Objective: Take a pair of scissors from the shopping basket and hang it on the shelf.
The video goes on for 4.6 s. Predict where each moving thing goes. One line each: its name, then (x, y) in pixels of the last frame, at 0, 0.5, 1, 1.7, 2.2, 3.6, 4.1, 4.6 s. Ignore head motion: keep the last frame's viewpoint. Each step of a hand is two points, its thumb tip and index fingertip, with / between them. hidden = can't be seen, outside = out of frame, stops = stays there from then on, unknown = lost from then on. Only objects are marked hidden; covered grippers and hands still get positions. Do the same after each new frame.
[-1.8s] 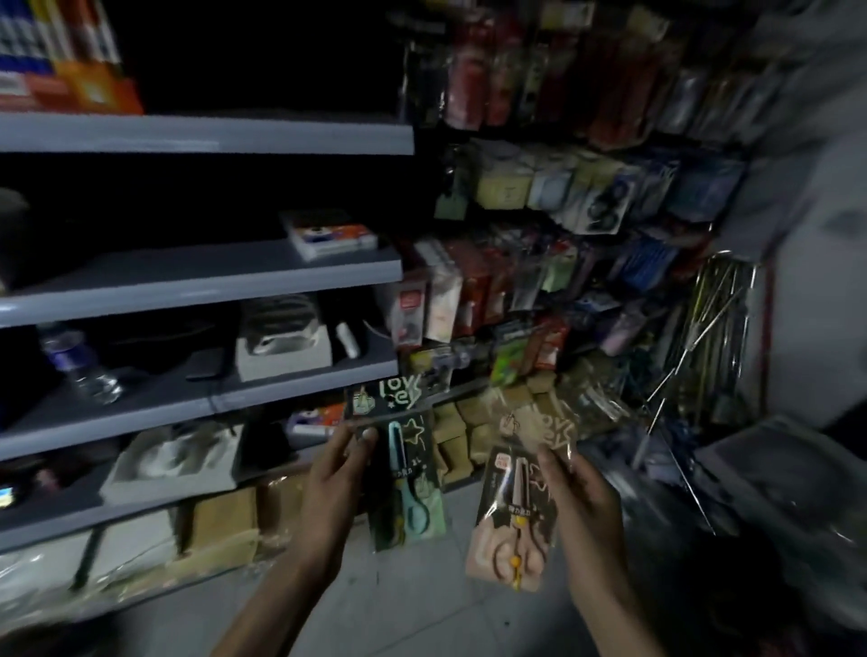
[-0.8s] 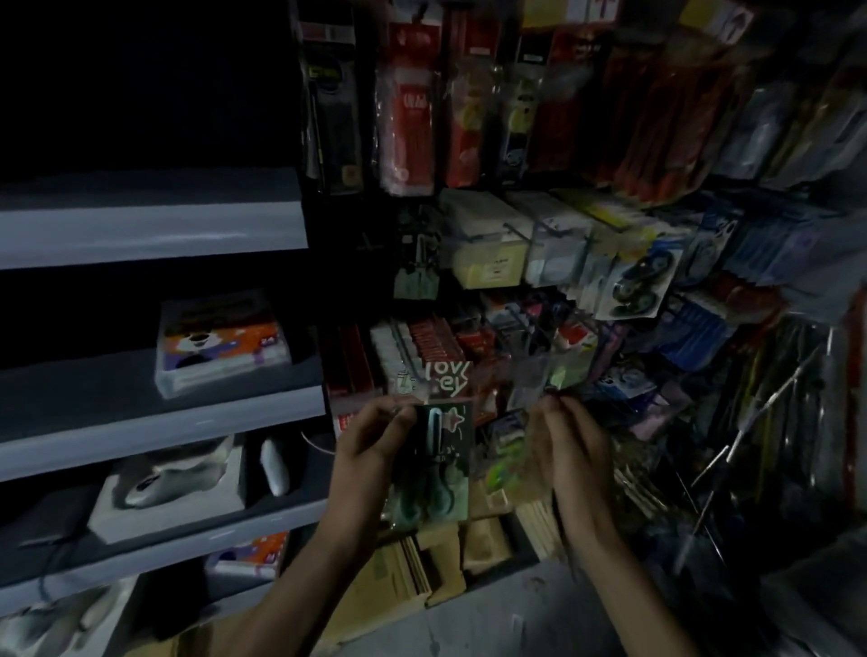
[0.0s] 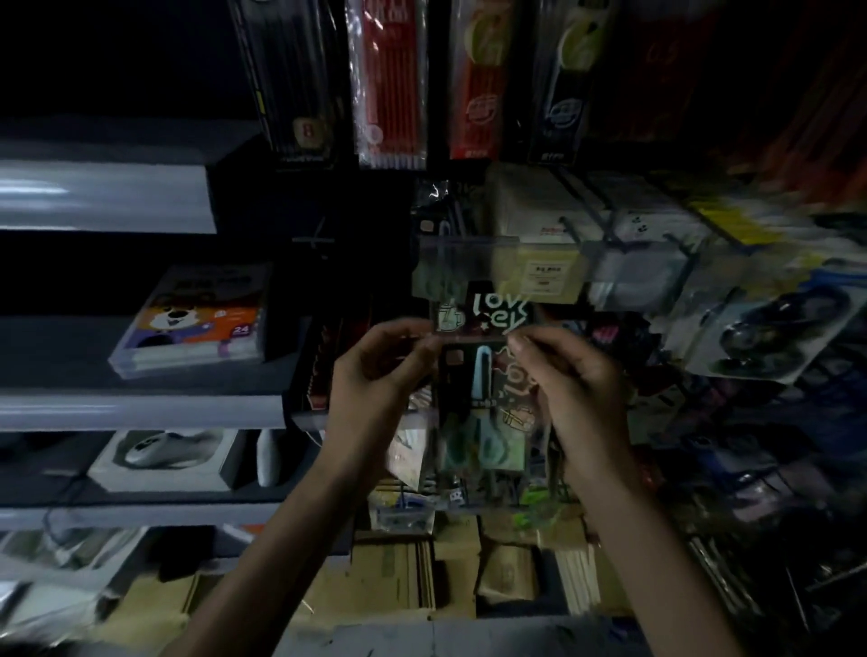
teal scissors pack: (481, 386) (496, 373) (461, 336) (458, 322) (456, 321) (455, 247) (454, 255) (456, 242)
pink scissors pack: (528, 427) (538, 403) (505, 355) (499, 351) (512, 384) (474, 368) (478, 368) (465, 378)
clear plastic price tag holder: (465, 264) (461, 260) (461, 212) (466, 262) stops
left hand: (429, 346)/(431, 334) (418, 270)/(429, 271) (401, 252)/(424, 241) (395, 304)/(404, 282) (421, 339)/(420, 333) (428, 302)/(433, 300) (433, 318)/(435, 300) (421, 331)/(420, 307)
right hand: (519, 340)/(513, 335) (527, 327)/(524, 321) (496, 281)/(491, 277) (490, 269)/(493, 267) (489, 311)/(496, 294) (453, 304)/(478, 258) (453, 313)/(478, 272) (461, 313)/(465, 313)

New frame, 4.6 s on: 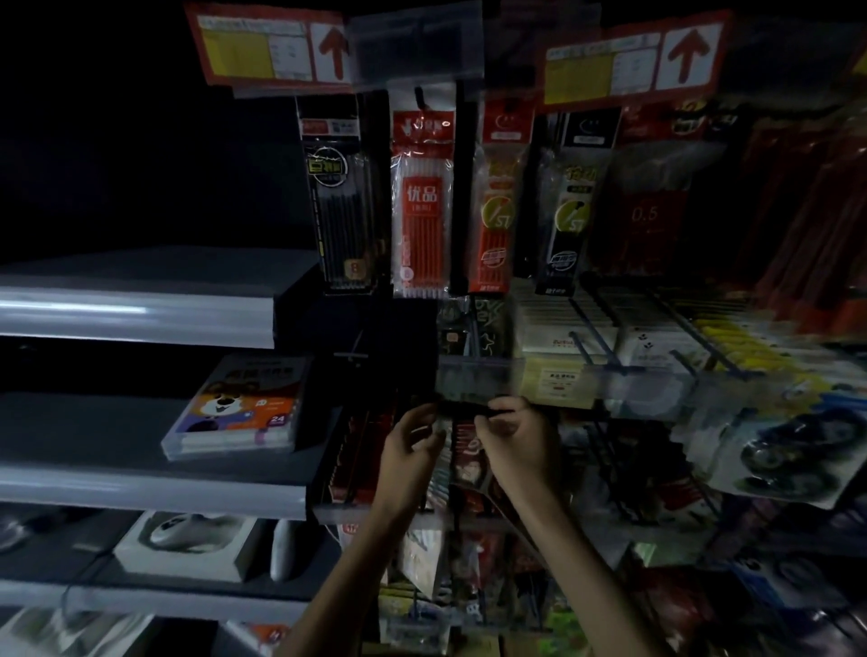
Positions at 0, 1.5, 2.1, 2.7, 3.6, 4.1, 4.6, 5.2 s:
pink scissors pack: (481, 481) (512, 512) (510, 503) (476, 438) (470, 437) (468, 428) (470, 417) (469, 372)
clear plastic price tag holder: (478, 378) (491, 382) (488, 350) (482, 350) (477, 374) stops
left hand: (440, 429)/(441, 406) (452, 410)/(455, 397) (448, 371)/(456, 353) (446, 398)/(444, 345) (424, 435)/(431, 390) (434, 452)/(438, 439) (433, 454)/(430, 432) (449, 402)/(439, 389)
right hand: (478, 415)/(482, 415) (536, 459)/(533, 453) (527, 437)/(524, 431) (501, 375)/(493, 383) (497, 378)/(496, 381) (498, 404)/(505, 393) (486, 472)/(509, 426) (479, 419)/(501, 384)

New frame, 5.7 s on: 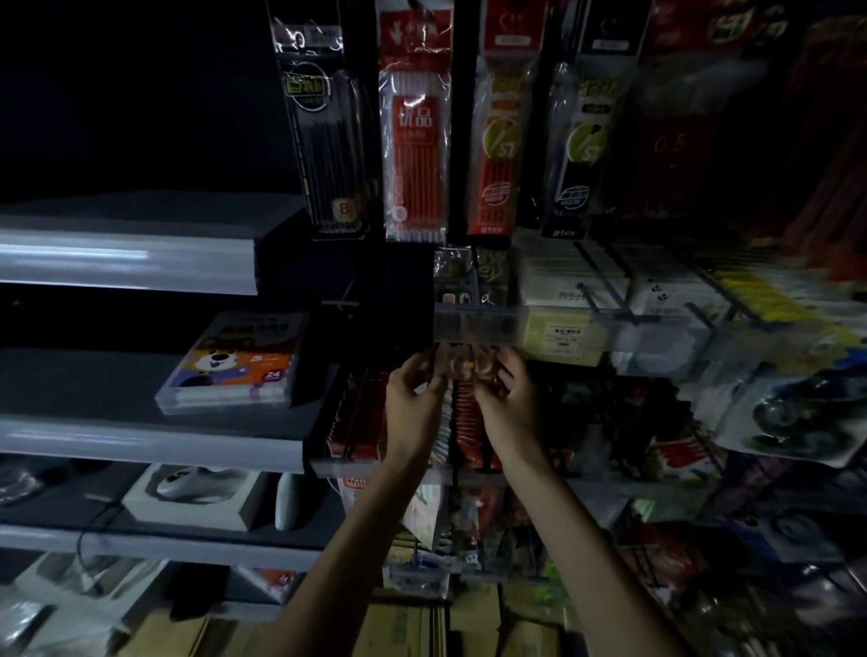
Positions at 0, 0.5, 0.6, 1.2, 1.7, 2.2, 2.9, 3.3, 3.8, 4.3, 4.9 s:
left hand: (445, 368)/(453, 358) (439, 382)/(442, 361) (439, 381)/(451, 365) (441, 382)/(448, 366) (367, 463)/(363, 430) outside unknown
right hand: (471, 382)/(496, 344) (477, 385)/(499, 343) (478, 381)/(498, 341) (477, 384)/(502, 346) (434, 450)/(448, 408) outside unknown

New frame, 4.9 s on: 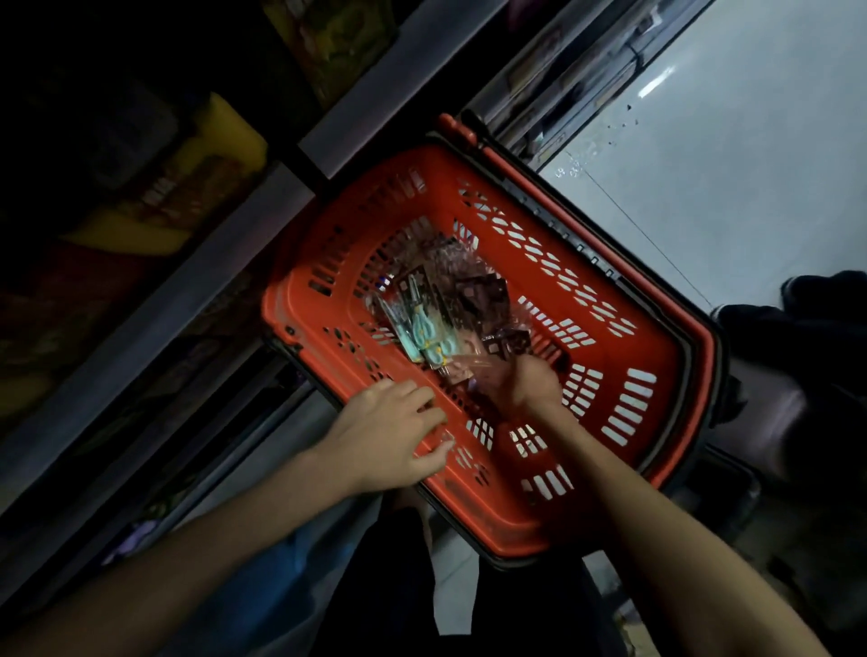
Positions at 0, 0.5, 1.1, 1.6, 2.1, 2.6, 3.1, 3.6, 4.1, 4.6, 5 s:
teal scissors pack: (423, 322) (424, 319) (439, 321) (447, 293) (700, 362) (800, 431) (740, 428) outside outside outside outside
pink scissors pack: (485, 373) (532, 343) (567, 366) (669, 398) (806, 415) outside outside outside hidden hidden hidden
left hand: (449, 439)/(432, 421) (445, 315)/(423, 311) (446, 318)/(439, 318) (464, 385)/(444, 338) (754, 598)/(675, 424) outside/(791, 490) outside/(792, 480) outside unknown
right hand: (470, 382)/(506, 384) (538, 369)/(537, 350) (565, 353)/(562, 347) (661, 388)/(670, 366) (857, 433)/(812, 413) outside outside unknown

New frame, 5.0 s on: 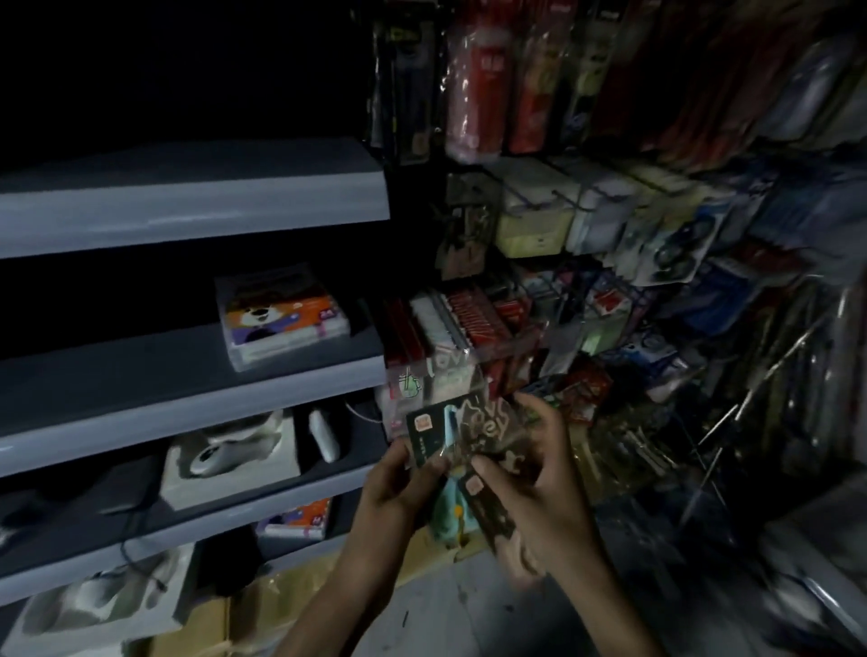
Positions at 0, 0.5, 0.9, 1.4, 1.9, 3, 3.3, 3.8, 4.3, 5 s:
teal scissors pack: (444, 447) (458, 343) (526, 300) (592, 303) (571, 289) (533, 269) (530, 268) (539, 263) (537, 260) (539, 255)
pink scissors pack: (501, 494) (546, 399) (590, 337) (604, 327) (583, 315) (544, 287) (542, 290) (557, 293) (566, 327) (558, 348)
clear plastic price tag holder: hidden hidden hidden (524, 224) (535, 195) (534, 199) (538, 202) (535, 220) stops
left hand: (442, 459)/(451, 441) (447, 359)/(456, 360) (496, 322)/(502, 323) (528, 287)/(518, 269) (528, 218)/(526, 209) (530, 233)/(523, 208) (530, 232)/(522, 206) (495, 297)/(485, 273) (494, 299)/(496, 288) (494, 309)/(488, 281)
right hand: (474, 459)/(504, 405) (558, 351)/(567, 332) (572, 272)/(553, 313) (575, 281)/(571, 277) (560, 256)/(558, 258) (534, 229)/(525, 233) (530, 231)/(522, 234) (530, 235)/(535, 249) (536, 281)/(534, 263) (533, 299)/(546, 254)

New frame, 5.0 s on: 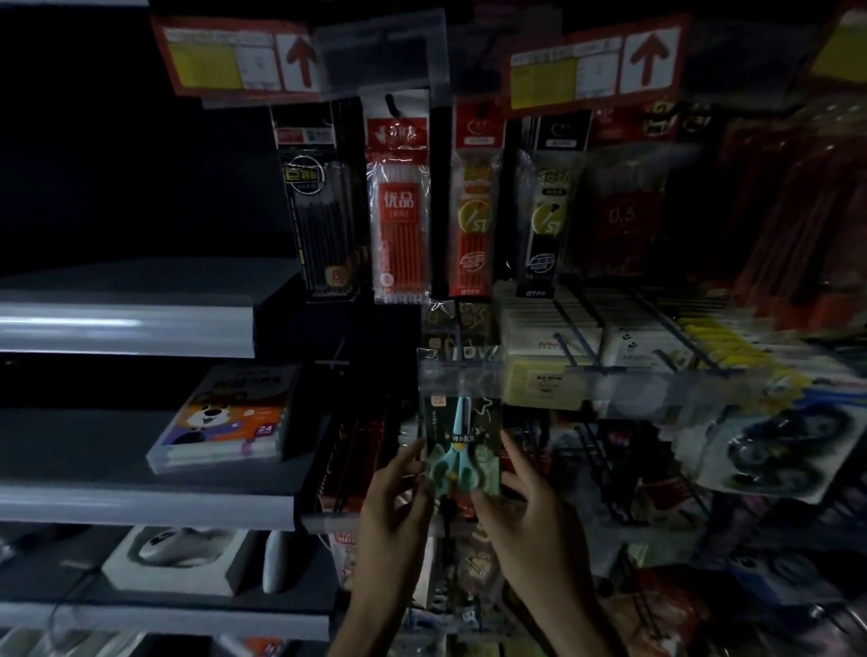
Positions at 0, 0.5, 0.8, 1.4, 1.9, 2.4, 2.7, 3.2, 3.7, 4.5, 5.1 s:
teal scissors pack: (461, 427) (453, 384) (455, 372) (458, 358) (459, 351) stops
pink scissors pack: (488, 569) (472, 504) (481, 503) (480, 488) (473, 480) (478, 497) (474, 511) (470, 519) (475, 497) (484, 485) (470, 447)
clear plastic price tag holder: (462, 378) (462, 378) (462, 378) (462, 378) (462, 378) (462, 378) (462, 378) (462, 378) (462, 378) (464, 354) (463, 354)
left hand: (427, 476)/(424, 438) (432, 432)/(421, 394) (433, 430)/(422, 398) (438, 432)/(444, 403) (439, 423)/(446, 405) (431, 432)/(422, 406) (442, 456)/(451, 446) (444, 489)/(455, 501) (434, 450)/(448, 455) (416, 374)/(435, 360) (413, 390)/(430, 359)
right hand: (472, 480)/(510, 419) (463, 438)/(495, 388) (454, 426)/(491, 380) (461, 422)/(480, 385) (457, 412)/(476, 387) (472, 417)/(494, 394) (482, 435)/(487, 437) (503, 424)/(493, 423) (493, 455)/(489, 449) (501, 419)/(495, 414) (492, 389)/(489, 387)

